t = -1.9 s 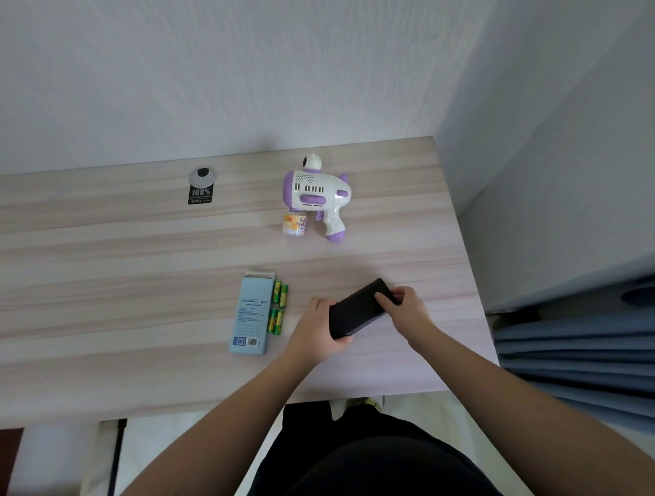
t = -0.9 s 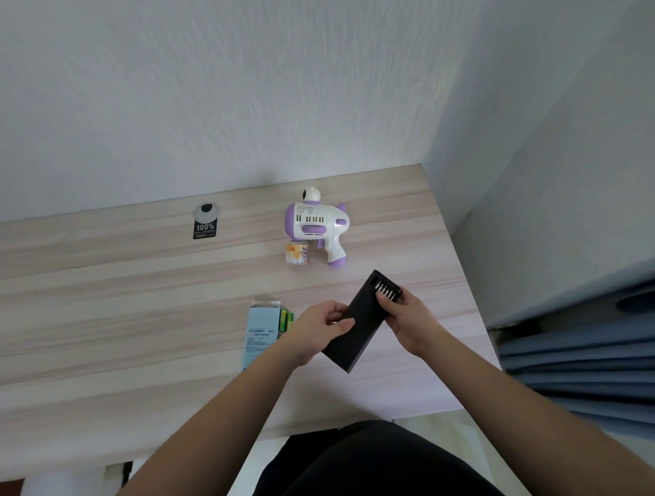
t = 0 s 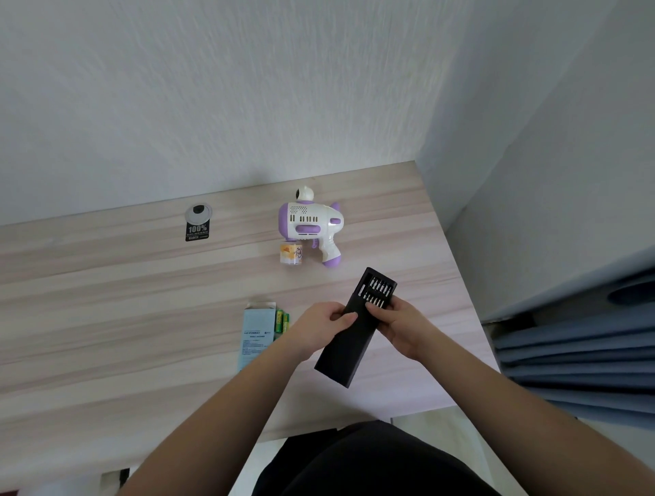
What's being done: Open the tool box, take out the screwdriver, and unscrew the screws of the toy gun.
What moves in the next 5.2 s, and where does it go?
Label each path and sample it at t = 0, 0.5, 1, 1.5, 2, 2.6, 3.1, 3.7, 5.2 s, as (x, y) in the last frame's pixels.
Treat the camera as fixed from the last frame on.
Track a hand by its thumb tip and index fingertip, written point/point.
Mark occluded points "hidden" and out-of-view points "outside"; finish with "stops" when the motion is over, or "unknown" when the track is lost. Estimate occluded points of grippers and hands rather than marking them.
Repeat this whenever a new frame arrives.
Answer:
black tool box sleeve: (346, 346) (354, 340) (365, 340) (329, 350) (319, 344) (308, 349) (301, 333) stops
black screwdriver bit tray: (377, 290) (384, 283) (399, 287) (401, 288) (366, 330) (344, 333) stops
silver screwdriver: (362, 289) (362, 289) (362, 289) (362, 289) (362, 289) (362, 289) (362, 289) (362, 289) (281, 325)
left hand: (354, 311)/(355, 317) (358, 321)/(354, 322) (358, 326)/(355, 333) (321, 342)/(319, 351) (311, 341)/(307, 355) (299, 345)/(294, 341) (325, 348)/(317, 317) (334, 354)/(326, 308) (332, 337)/(327, 321)
right hand: (367, 305)/(362, 296) (380, 290)/(372, 288) (398, 286)/(392, 286) (408, 279)/(401, 280) (373, 325)/(369, 319) (357, 327)/(359, 321) (346, 321)/(343, 316) (340, 320)/(343, 320) (351, 317)/(354, 318)

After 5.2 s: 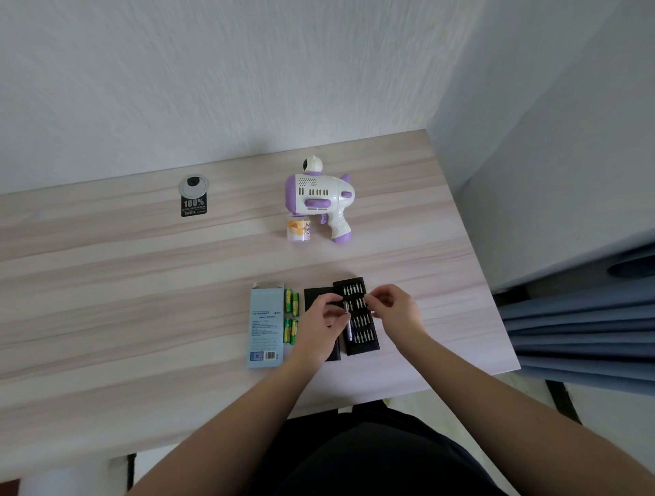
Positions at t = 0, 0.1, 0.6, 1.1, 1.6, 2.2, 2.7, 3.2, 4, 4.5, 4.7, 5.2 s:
silver screwdriver: (348, 322) (351, 319) (360, 297) (367, 297) (365, 291) (347, 278) (372, 202) (367, 190) (370, 228) (350, 244) (347, 245) (349, 219)
white and purple toy gun: (319, 197) (319, 197) (319, 197) (319, 197) (319, 197) (319, 197) (320, 197) (323, 201) (326, 213) (314, 221) stops
left hand: (348, 316)/(342, 300) (350, 311)/(347, 300) (365, 298)/(367, 288) (370, 301)/(373, 289) (365, 298)/(368, 286) (336, 267)/(331, 262) (309, 191)/(285, 167) (317, 184)/(309, 176) (312, 212)/(308, 176) (320, 228)/(299, 183) (321, 230)/(305, 185) (326, 235)/(307, 185)
right hand: (367, 296)/(370, 297) (372, 291)/(374, 289) (380, 279)/(378, 280) (384, 283)/(382, 286) (379, 280)/(373, 280) (355, 255)/(353, 258) (367, 192)/(363, 196) (358, 177)/(349, 189) (349, 218)/(354, 210) (326, 232)/(338, 225) (338, 246)/(333, 233) (349, 221)/(345, 213)

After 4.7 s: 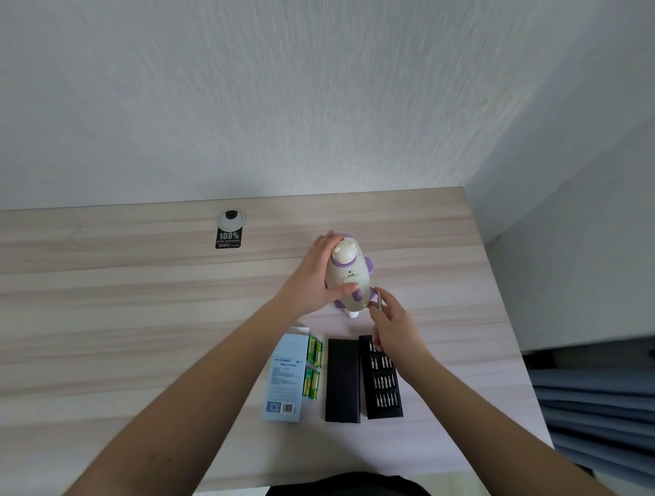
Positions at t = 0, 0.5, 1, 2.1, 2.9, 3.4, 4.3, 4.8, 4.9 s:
silver screwdriver: (380, 302) (384, 277) (375, 271) (360, 270) (355, 266) (353, 266) (356, 267) (361, 268) (361, 270)
right hand: (373, 305)/(368, 289) (388, 282)/(384, 273) (367, 272)/(369, 271) (364, 267)/(365, 268) (360, 261)/(360, 252) (360, 262)/(363, 257) (366, 259)/(364, 260) (367, 264)/(360, 256) (356, 266)/(362, 260)

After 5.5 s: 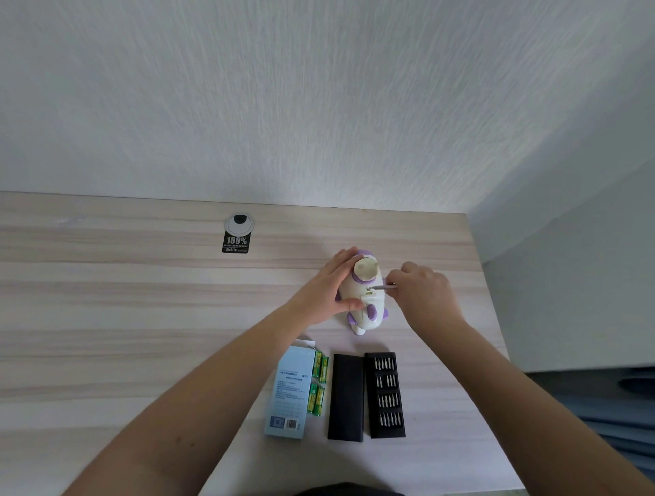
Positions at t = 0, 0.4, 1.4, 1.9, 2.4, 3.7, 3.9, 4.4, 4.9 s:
silver screwdriver: (385, 287) (393, 280) (377, 286) (380, 282) (427, 334) (422, 370) (413, 374) (414, 388) (414, 388)
left hand: (361, 302)/(359, 254) (361, 302)/(359, 255) (363, 301)/(359, 254) (362, 301)/(359, 254) (363, 301)/(357, 255) (362, 302)/(359, 257) (362, 302)/(358, 257) (360, 304)/(358, 258) (365, 320)/(358, 261)
right hand: (389, 283)/(391, 282) (385, 293)/(389, 288) (375, 286)/(373, 282) (378, 283)/(375, 281) (416, 333)/(414, 338) (429, 379)/(423, 372) (418, 382)/(415, 379) (421, 361)/(417, 360) (376, 294)/(380, 283)

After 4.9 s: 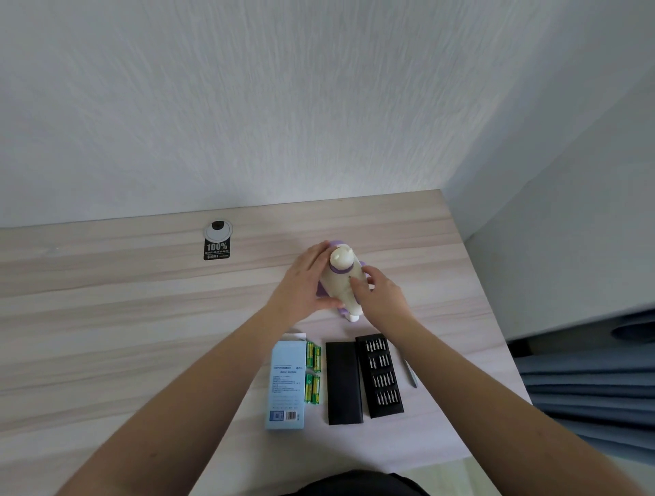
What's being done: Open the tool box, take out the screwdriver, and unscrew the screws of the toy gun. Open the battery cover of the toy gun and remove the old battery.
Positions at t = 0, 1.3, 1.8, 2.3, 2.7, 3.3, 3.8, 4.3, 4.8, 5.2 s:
white and purple toy gun: (344, 279) (324, 281) (325, 281) (329, 281) (333, 280) (335, 281) (335, 281) (336, 282) (325, 279) (331, 268)
white battery cover with purple fin: hidden hidden hidden (343, 286) (371, 285) (434, 356) (437, 364) (450, 367) stops
left hand: (346, 304)/(333, 247) (337, 308)/(314, 252) (335, 308)/(313, 252) (337, 306)/(315, 251) (337, 306)/(316, 251) (339, 303)/(316, 250) (338, 304)/(315, 250) (330, 303)/(317, 250) (318, 300)/(319, 249) (303, 284)/(298, 247)
right hand: (354, 277)/(358, 267) (336, 278)/(342, 278) (341, 270)/(345, 275) (339, 272)/(340, 276) (369, 266)/(368, 270) (422, 337)/(422, 341) (429, 341)/(428, 343) (404, 299)/(395, 294) (323, 301)/(337, 258) (326, 276)/(343, 271)

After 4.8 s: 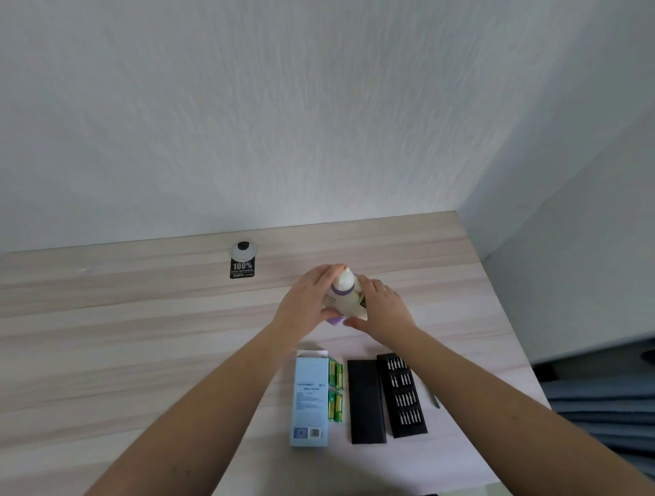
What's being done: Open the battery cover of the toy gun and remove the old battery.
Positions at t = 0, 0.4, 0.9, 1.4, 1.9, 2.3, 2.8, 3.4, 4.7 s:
white and purple toy gun: (347, 297) (353, 286) (358, 284) (374, 286) (367, 286) (365, 281) (369, 291) (374, 294) (378, 300)
bunch of old green batteries: (363, 301) (363, 301) (379, 310) (395, 318) (401, 312) (407, 337) (399, 351) (401, 356) (400, 363)
left hand: (340, 317)/(342, 268) (327, 301)/(323, 266) (341, 306)/(329, 282) (353, 320)/(342, 300) (351, 313)/(336, 298) (342, 308)/(336, 298) (348, 318)/(336, 297) (351, 322)/(339, 300) (351, 329)/(344, 307)
right hand: (345, 318)/(358, 276) (348, 293)/(364, 290) (372, 287)/(356, 291) (395, 298)/(383, 297) (412, 294)/(403, 294) (399, 300)/(390, 298) (382, 320)/(378, 321) (387, 322)/(385, 326) (383, 329)/(376, 332)

